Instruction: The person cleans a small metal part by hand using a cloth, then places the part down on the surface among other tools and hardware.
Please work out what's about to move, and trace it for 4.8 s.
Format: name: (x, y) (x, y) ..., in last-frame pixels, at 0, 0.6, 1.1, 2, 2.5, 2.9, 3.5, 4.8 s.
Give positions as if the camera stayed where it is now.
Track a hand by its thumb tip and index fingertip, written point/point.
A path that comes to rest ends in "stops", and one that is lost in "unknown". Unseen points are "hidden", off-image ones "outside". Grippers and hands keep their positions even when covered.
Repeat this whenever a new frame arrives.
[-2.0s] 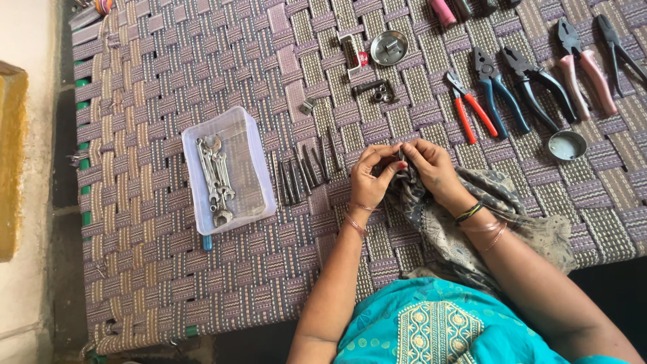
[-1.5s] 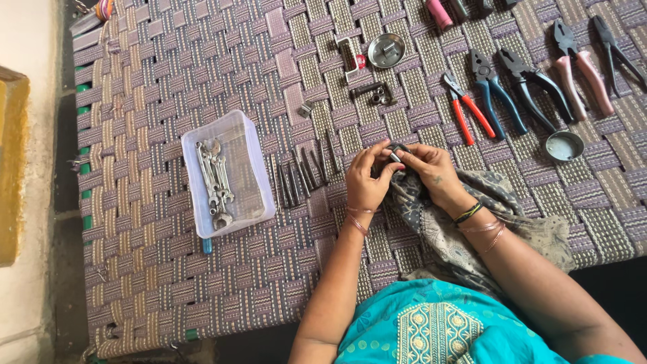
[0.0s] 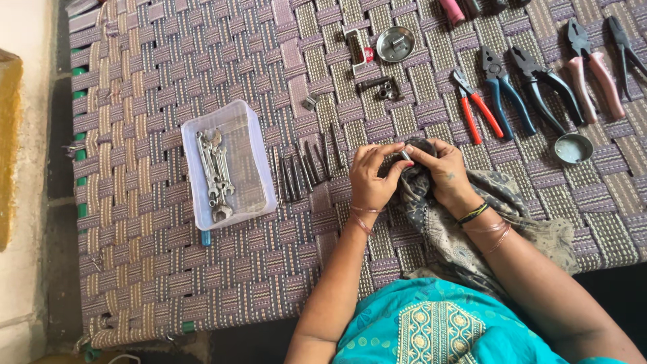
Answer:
small silver metal block: (404, 155) (397, 149) (404, 155) (405, 149) (415, 156) (411, 155) (383, 140) hidden
left hand: (410, 161)/(400, 146) (401, 153)/(392, 140) (410, 161)/(400, 143) (403, 163)/(398, 138) (420, 167)/(415, 152) (410, 165)/(411, 148) (381, 149)/(380, 146) (404, 160)/(406, 151)
right hand: (412, 147)/(411, 145) (405, 151)/(397, 146) (410, 148)/(409, 146) (409, 146)/(415, 140) (420, 138)/(425, 159) (426, 135)/(427, 158) (433, 134)/(419, 145) (418, 149)/(424, 149)

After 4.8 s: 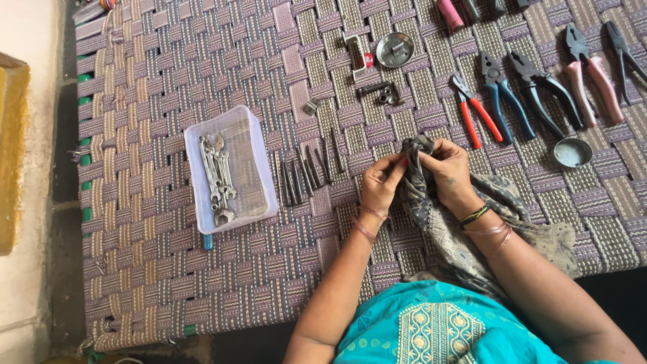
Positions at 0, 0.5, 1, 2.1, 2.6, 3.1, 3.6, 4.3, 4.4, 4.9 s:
patterned grey cloth rag: (477, 233) (478, 232) (478, 233) (479, 235) (480, 235) (479, 234) (478, 235) (475, 231) (474, 228) (474, 215)
small silver metal block: hidden hidden hidden (403, 156) (401, 153) (397, 153) (392, 164) (295, 103) stops
left hand: (405, 163)/(407, 154) (402, 164)/(402, 156) (396, 160)/(396, 155) (402, 164)/(399, 148) (407, 166)/(396, 143) (396, 163)/(384, 137) (389, 165)/(389, 155) (292, 108)/(286, 103) (293, 105)/(289, 99) (370, 61)/(373, 54)
right hand: (419, 152)/(425, 152) (426, 143)/(422, 146) (413, 150)/(403, 145) (413, 151)/(409, 145) (413, 152)/(402, 141) (399, 165)/(400, 156) (401, 164)/(402, 159) (402, 154)/(400, 154) (403, 153)/(400, 153) (414, 163)/(409, 134)

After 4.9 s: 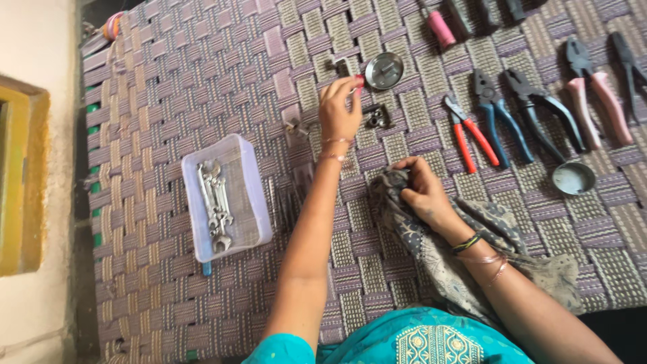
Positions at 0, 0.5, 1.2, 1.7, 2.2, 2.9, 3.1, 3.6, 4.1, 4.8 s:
patterned grey cloth rag: (467, 253) (473, 256) (469, 263) (472, 264) (471, 263) (466, 295) (488, 266) (493, 262) stops
small silver metal block: (387, 69) hidden hidden (377, 187) (378, 184) (384, 184) (381, 180) (388, 179) (378, 187) (379, 190)
left hand: (357, 91)/(360, 84) (389, 82)/(390, 76) (373, 201)/(374, 183) (379, 195)/(380, 178) (377, 192)/(379, 176) (381, 188)/(383, 177) (381, 186)/(384, 175) (384, 191)/(385, 178) (385, 191)/(377, 180) (379, 193)/(374, 186)
right hand: (405, 195)/(397, 167) (410, 169)/(408, 170) (383, 204)/(383, 190) (403, 186)/(409, 183) (479, 185)/(470, 179) (459, 214)/(449, 196) (379, 218)/(380, 201) (386, 200)/(393, 191) (385, 207)/(385, 199) (383, 202)/(389, 187)

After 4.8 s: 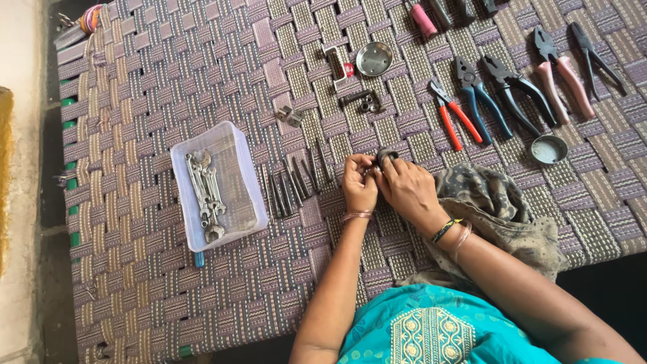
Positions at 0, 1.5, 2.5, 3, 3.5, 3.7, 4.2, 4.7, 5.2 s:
patterned grey cloth rag: (487, 220) (472, 228) (471, 229) (478, 222) (483, 222) (483, 222) (480, 221) (469, 228) (473, 227)
left hand: (372, 171)/(368, 162) (384, 164)/(379, 147) (377, 162)/(377, 145) (374, 162)/(381, 152) (374, 162)/(379, 152) (375, 162)/(381, 153) (380, 164)/(384, 154) (373, 161)/(374, 146) (382, 164)/(380, 148)
right hand: (379, 173)/(385, 158) (396, 158)/(388, 162) (396, 162)/(393, 148) (385, 172)/(392, 158) (383, 171)/(391, 160) (389, 178)/(386, 169) (387, 172)/(395, 167) (413, 147)/(405, 155) (399, 158)/(393, 150)

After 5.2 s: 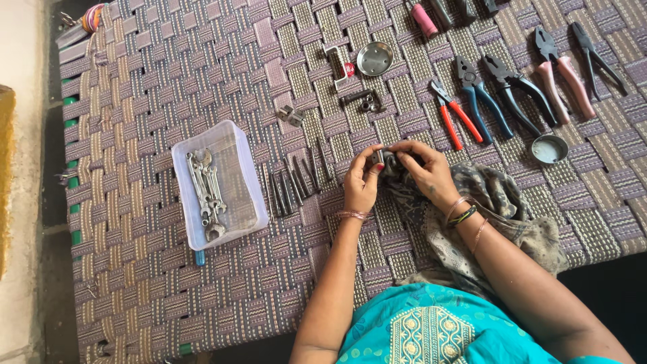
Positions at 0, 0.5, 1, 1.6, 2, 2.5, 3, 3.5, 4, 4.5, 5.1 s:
left hand: (382, 163)/(380, 146) (382, 163)/(388, 151) (381, 162)/(388, 152) (381, 164)/(390, 151) (382, 163)/(391, 148) (385, 164)/(393, 151) (381, 160)/(384, 150) (382, 162)/(386, 149) (381, 160)/(385, 147) (366, 158)/(373, 154) (378, 161)/(383, 160)
right hand: (399, 156)/(393, 148) (391, 166)/(393, 152) (394, 163)/(392, 148) (391, 166)/(392, 158) (392, 162)/(395, 156) (394, 160)/(398, 155) (390, 165)/(385, 155) (392, 162)/(389, 159) (390, 162)/(387, 160) (380, 172)/(383, 167) (388, 162)/(386, 158)

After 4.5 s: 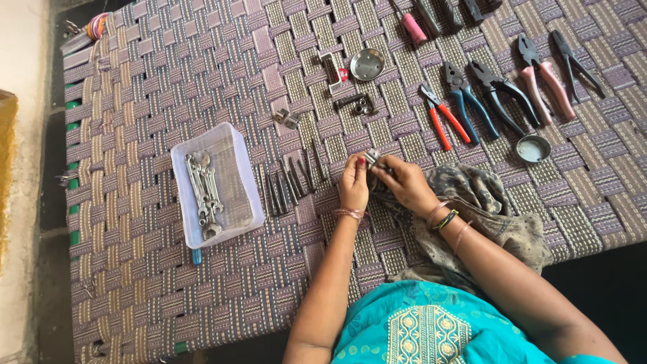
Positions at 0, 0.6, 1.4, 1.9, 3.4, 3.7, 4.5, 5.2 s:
small silver metal block: (370, 159) (379, 166) (379, 170) (376, 169) hidden (394, 171) (380, 161) (374, 157)
left hand: (362, 160)/(370, 156) (374, 164)/(379, 163) (373, 167)/(375, 171) (373, 167)/(377, 168) (393, 175)/(396, 174) (395, 177)/(396, 176) (378, 167)/(378, 164) (369, 165)/(372, 153)
right hand: (376, 173)/(379, 169) (384, 164)/(381, 159) (388, 157)/(386, 160) (386, 167)/(388, 157) (393, 150)/(397, 153) (394, 149)/(394, 154) (385, 162)/(388, 150) (378, 179)/(373, 165)

